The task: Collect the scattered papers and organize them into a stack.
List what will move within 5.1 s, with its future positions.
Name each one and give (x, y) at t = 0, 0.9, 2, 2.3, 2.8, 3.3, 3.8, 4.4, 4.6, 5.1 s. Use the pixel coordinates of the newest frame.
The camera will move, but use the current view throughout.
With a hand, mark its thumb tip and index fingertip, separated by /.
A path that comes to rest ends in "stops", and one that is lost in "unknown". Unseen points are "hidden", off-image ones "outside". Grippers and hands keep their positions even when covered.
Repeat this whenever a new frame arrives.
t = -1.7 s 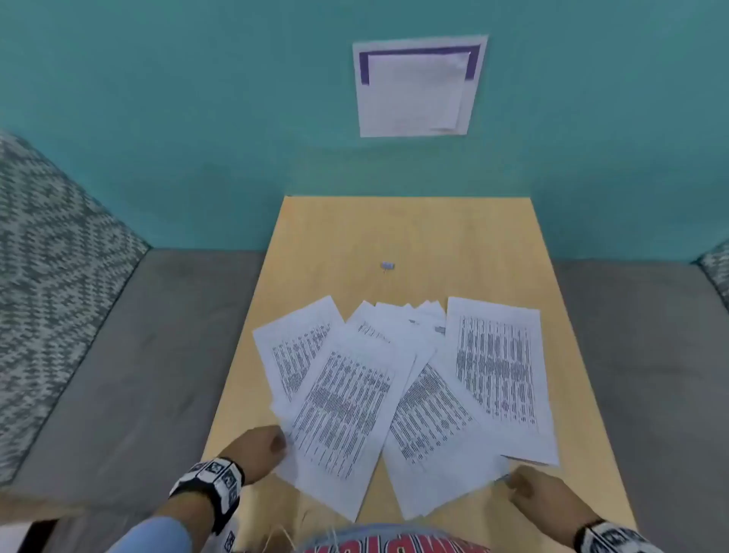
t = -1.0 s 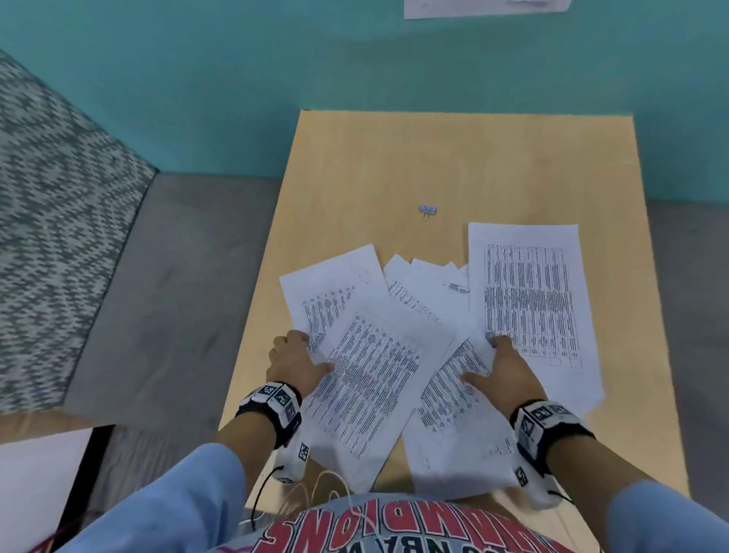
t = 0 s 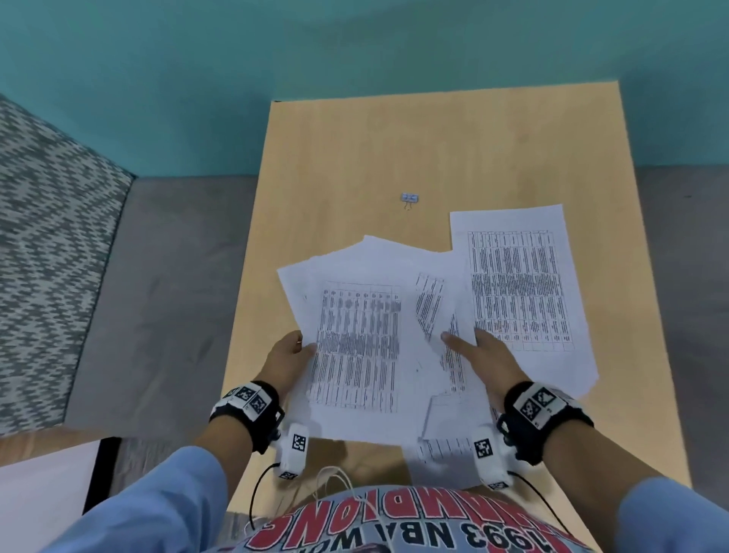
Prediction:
stack of printed white papers: (370, 342) (406, 336) (347, 338) (327, 355) (319, 407) (311, 405) (386, 399) (458, 360) (485, 343) (478, 366)
left hand: (318, 343)/(313, 350) (383, 331)/(365, 318) (328, 341)/(308, 338) (301, 365)/(286, 356) (295, 421)/(279, 417) (287, 414)/(272, 404) (337, 407)/(337, 380) (402, 397)/(387, 344) (408, 400)/(400, 355) (415, 395)/(406, 367)
right hand: (442, 328)/(457, 323) (517, 283)/(543, 273) (574, 306)/(574, 310) (550, 370)/(554, 365) (467, 416)/(489, 382) (473, 426)/(484, 398) (486, 426)/(482, 385) (536, 423)/(538, 383) (546, 417)/(556, 424) (540, 396)/(547, 394)

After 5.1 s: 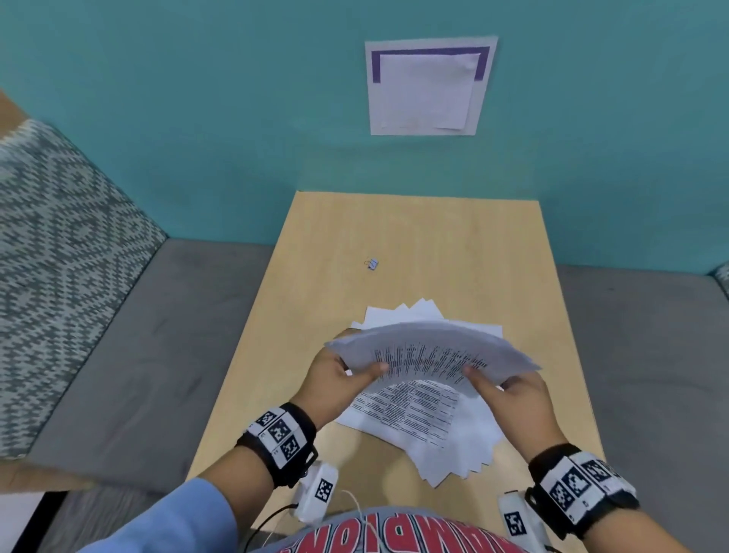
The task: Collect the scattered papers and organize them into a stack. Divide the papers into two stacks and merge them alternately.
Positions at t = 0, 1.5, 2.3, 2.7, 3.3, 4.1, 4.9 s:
stack of printed white papers: (427, 351) (423, 334) (418, 325) (423, 325) (421, 347) (275, 360) (296, 368)
left hand: (381, 364)/(376, 342) (344, 342)/(348, 333) (402, 318)/(411, 294) (382, 324)/(373, 305) (396, 366)/(389, 343) (258, 344)/(252, 344) (280, 350)/(273, 347)
right hand: (466, 367)/(473, 372) (495, 352)/(494, 344) (437, 331)/(430, 332) (467, 327)/(467, 313) (449, 352)/(448, 346) (397, 391)/(415, 332) (447, 372)/(454, 376)

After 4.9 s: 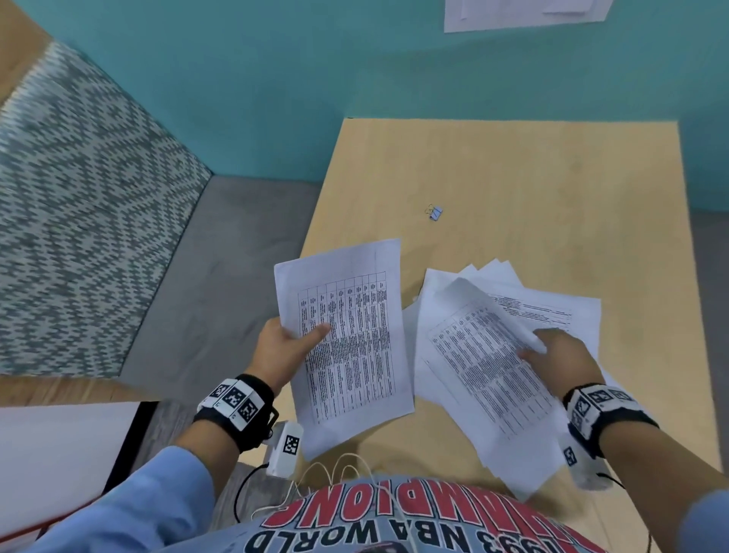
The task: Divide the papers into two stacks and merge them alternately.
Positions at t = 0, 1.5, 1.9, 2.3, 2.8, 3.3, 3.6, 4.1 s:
stack of printed white papers: (346, 344) (337, 371) (346, 380) (382, 376) (495, 381) (510, 352) (504, 339) (406, 333)
left hand: (328, 325)/(321, 319) (318, 347)/(314, 335) (326, 351)/(322, 341) (367, 341)/(356, 340) (422, 327)/(424, 311) (461, 353)/(458, 331) (456, 345)/(454, 319) (374, 324)/(373, 313)
right hand: (523, 354)/(531, 359) (522, 393)/(531, 366) (550, 395)/(573, 392) (608, 403)/(604, 391) (571, 389)/(553, 364) (541, 372)/(557, 376) (530, 359)/(540, 348) (509, 353)/(514, 325)

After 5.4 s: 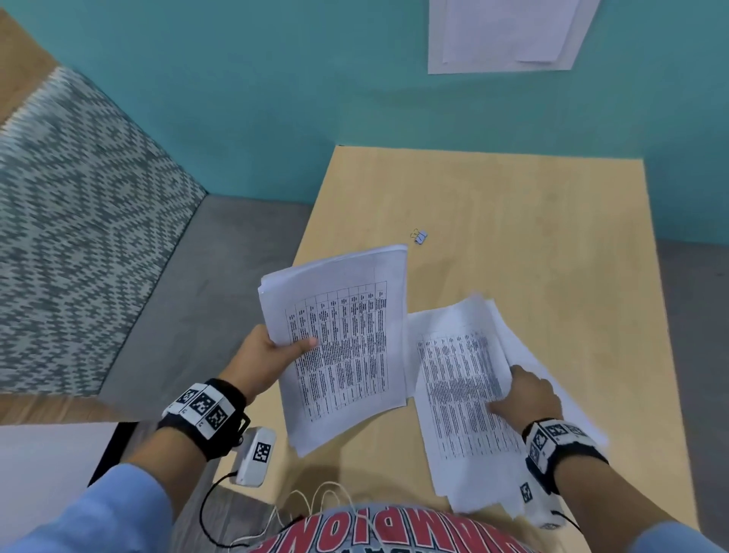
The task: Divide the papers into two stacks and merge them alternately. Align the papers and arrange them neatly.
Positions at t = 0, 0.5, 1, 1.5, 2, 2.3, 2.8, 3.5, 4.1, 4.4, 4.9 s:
stack of printed white papers: (339, 348) (336, 361) (350, 354) (500, 379) (526, 352) (509, 351) (505, 342) (496, 338) (500, 341) (478, 363) (487, 355)
left hand: (315, 339)/(314, 323) (309, 355)/(308, 338) (325, 339)/(324, 329) (424, 336)/(426, 320) (443, 367)/(444, 340) (439, 351)/(437, 336) (435, 333)/(430, 312) (434, 324)/(427, 302) (419, 320)/(416, 299) (430, 337)/(422, 299) (450, 308)/(446, 316)
right hand: (484, 403)/(510, 380) (530, 399)/(546, 366) (557, 414)/(562, 403) (569, 383)/(559, 357) (548, 388)/(561, 380) (551, 381)/(551, 378) (574, 367)/(583, 351) (563, 353)/(569, 344) (556, 347)/(558, 338) (543, 384)/(539, 377) (573, 363)/(595, 351)

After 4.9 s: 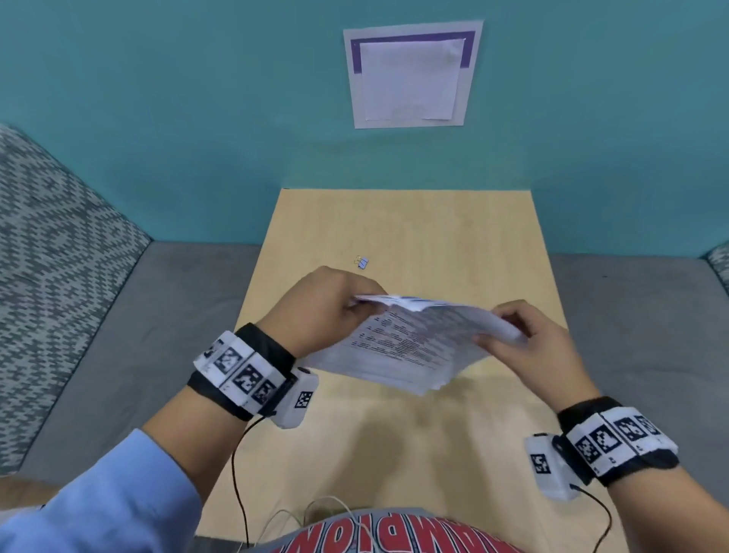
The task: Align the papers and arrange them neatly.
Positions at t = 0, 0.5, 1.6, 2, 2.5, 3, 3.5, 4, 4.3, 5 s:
stack of printed white papers: (412, 340) (429, 309) (409, 331) (433, 356) (419, 338) (408, 320) (436, 358) (419, 344) (428, 347) (416, 332)
left hand: (378, 303)/(377, 312) (344, 323)/(343, 315) (468, 397)/(499, 347) (407, 336)/(416, 327) (353, 333)/(342, 338) (462, 393)/(497, 351) (376, 321)/(376, 323) (402, 304)/(405, 310) (418, 331)/(414, 310) (389, 310)/(391, 312)
right hand: (478, 339)/(491, 326) (492, 335)/(498, 334) (483, 366)/(473, 359) (485, 360)/(477, 354) (476, 364)/(475, 348) (483, 353)/(472, 343) (490, 353)/(481, 345) (455, 362)/(449, 347) (436, 335)/(429, 340) (448, 322)/(445, 319)

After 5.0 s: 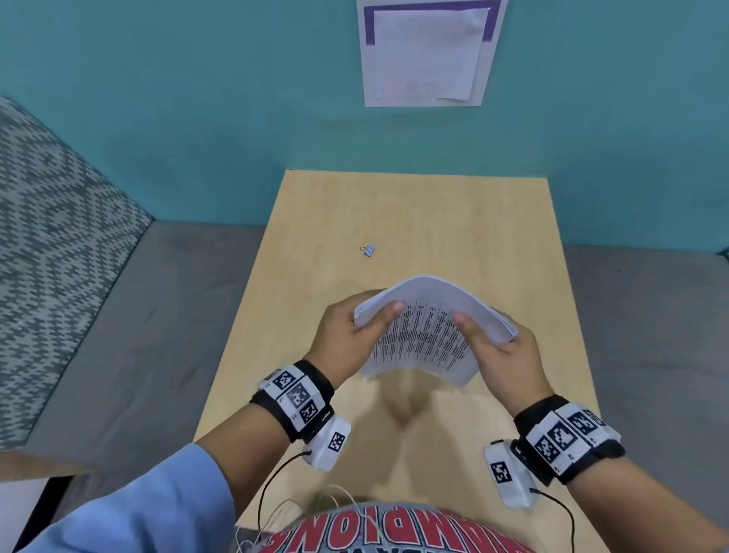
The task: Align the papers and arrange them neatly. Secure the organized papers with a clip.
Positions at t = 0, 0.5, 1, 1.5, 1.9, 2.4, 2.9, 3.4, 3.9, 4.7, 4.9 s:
stack of printed white papers: (426, 328) (406, 351) (370, 341) (293, 331) (306, 343) (350, 339) (410, 346) (404, 364) (409, 350) (394, 341) (402, 348)
small blue binder clip: (369, 250) (369, 250) (369, 250) (369, 250) (377, 268) (437, 321) (501, 312) (490, 298) (491, 287) (479, 309) (470, 290)
left hand: (398, 304)/(401, 307) (370, 290)/(349, 328) (339, 343)/(342, 343) (267, 331)/(263, 349) (281, 339)/(279, 356) (325, 333)/(316, 348) (383, 341)/(371, 354) (370, 362)/(334, 376) (358, 356)/(322, 382) (296, 336)/(336, 327) (325, 337)/(342, 354)
right hand: (460, 319)/(457, 315) (444, 318)/(440, 315) (398, 293)/(396, 293) (378, 259)/(366, 238) (380, 268)/(381, 272) (442, 319)/(444, 317) (512, 319)/(513, 297) (498, 317)/(502, 281) (510, 302)/(511, 285) (498, 326)/(501, 309) (477, 334)/(482, 302)

